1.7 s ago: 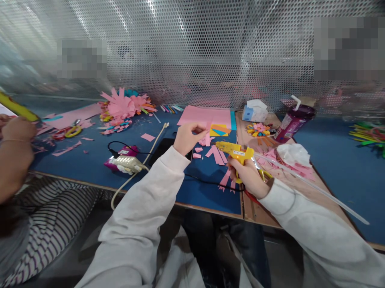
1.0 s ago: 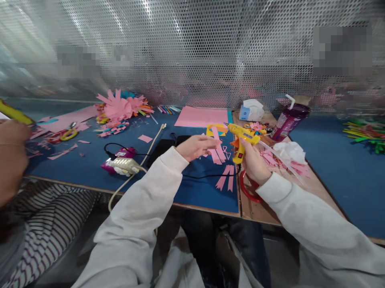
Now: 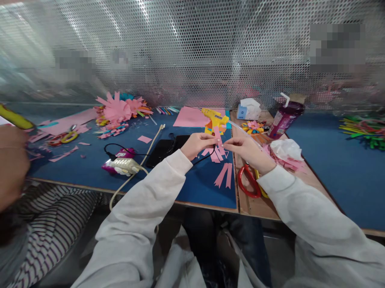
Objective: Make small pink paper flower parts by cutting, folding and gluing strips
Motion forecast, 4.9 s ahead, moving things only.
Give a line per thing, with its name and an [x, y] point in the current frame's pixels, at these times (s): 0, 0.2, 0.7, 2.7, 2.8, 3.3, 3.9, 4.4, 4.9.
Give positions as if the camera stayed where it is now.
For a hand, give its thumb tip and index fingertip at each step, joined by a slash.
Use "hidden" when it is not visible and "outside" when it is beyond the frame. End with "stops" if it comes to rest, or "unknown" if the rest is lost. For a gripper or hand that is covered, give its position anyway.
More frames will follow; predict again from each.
yellow hot glue gun: [215, 119] [215, 119] [203, 114] [117, 135] stops
pink paper strip: [219, 142] [219, 142] [209, 134] [230, 140] [231, 141] [220, 143] [221, 149] [223, 147] [225, 146]
left hand: [220, 140]/[219, 141] [220, 140]/[219, 141] [209, 132]/[208, 133] unknown
right hand: [222, 146]/[222, 148] [223, 145]/[224, 147] [219, 141]/[218, 142] [230, 142]/[229, 143] [230, 143]/[229, 145] [228, 145]/[225, 151] [226, 158]/[221, 157] [226, 152]/[226, 154] [226, 149]/[228, 152]

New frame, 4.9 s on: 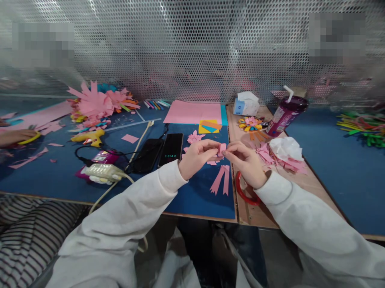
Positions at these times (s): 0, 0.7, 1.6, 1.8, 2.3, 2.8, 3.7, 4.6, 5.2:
left hand: [220, 151]/[222, 146] [222, 154]/[222, 150] [222, 154]/[222, 151] [222, 153]/[222, 151] [225, 157]/[224, 156] [226, 158]/[225, 156] [226, 159]/[226, 157] stops

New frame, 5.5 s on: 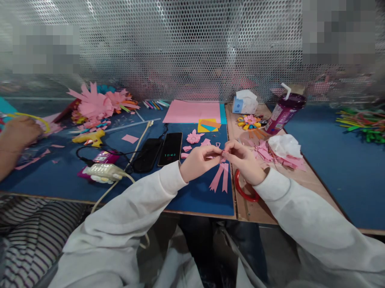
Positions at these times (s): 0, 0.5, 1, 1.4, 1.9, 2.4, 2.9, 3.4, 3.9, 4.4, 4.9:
pink paper strip: [223, 154] [223, 153] [224, 154] [224, 154] [224, 154] [225, 154] [224, 154] [224, 154] [221, 154] [220, 159] [222, 165]
left hand: [223, 159]/[226, 156] [223, 159]/[226, 156] [224, 158]/[225, 156] [224, 158]/[224, 156] [224, 158]/[225, 157] [224, 159]/[226, 157] [224, 159]/[226, 157] [224, 158]/[225, 155] [220, 153]/[220, 152] [219, 156]/[225, 161] [226, 158]/[226, 168]
right hand: [223, 153]/[227, 154] [223, 154]/[227, 154] [225, 153]/[229, 153] [226, 153]/[229, 153] [225, 153]/[229, 153] [225, 153]/[229, 153] [224, 153]/[228, 155] [224, 154]/[226, 152] [235, 144]/[230, 141] [233, 145]/[230, 141] [235, 146]/[236, 143]

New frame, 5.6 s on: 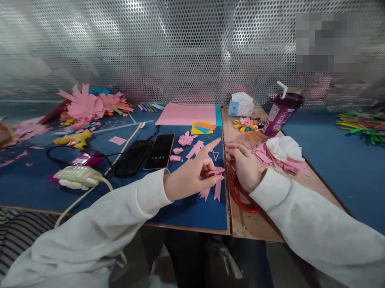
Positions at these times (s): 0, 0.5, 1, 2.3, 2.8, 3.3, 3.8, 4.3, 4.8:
pink paper strip: [217, 171] [218, 173] [218, 175] [213, 157] [214, 159] [215, 161] [215, 161] [214, 158] [213, 157]
left hand: [223, 178]/[221, 144] [223, 176]/[226, 149] [223, 179]/[227, 152] [213, 159]/[215, 156] [210, 159]/[216, 157] [211, 161]/[217, 158] [211, 162]/[217, 158] [209, 159]/[216, 156] [208, 158]/[214, 154]
right hand: [228, 150]/[227, 147] [230, 145]/[226, 152] [227, 149]/[226, 155] [233, 152]/[229, 154] [226, 156]/[223, 156] [226, 154]/[225, 158] [228, 152]/[228, 157] [226, 154]/[226, 159] [227, 151]/[227, 154]

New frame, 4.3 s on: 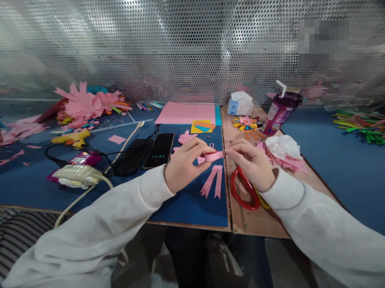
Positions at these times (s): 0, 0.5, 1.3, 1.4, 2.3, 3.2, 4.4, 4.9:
right hand: [226, 152]/[226, 157] [227, 149]/[227, 152] [221, 157]/[219, 150] [220, 159]/[218, 154] [226, 152]/[224, 151] [228, 147]/[226, 150] [223, 153]/[221, 155] [224, 151]/[223, 155]

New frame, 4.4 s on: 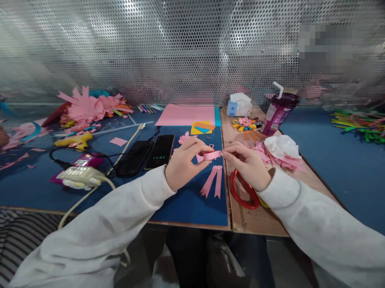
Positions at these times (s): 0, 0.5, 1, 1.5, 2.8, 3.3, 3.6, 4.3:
right hand: [222, 153]/[220, 155] [223, 151]/[222, 155] [224, 151]/[223, 154] [224, 151]/[223, 155] [225, 152]/[222, 153] [225, 152]/[222, 154] [223, 154]/[220, 156] [233, 142]/[233, 144]

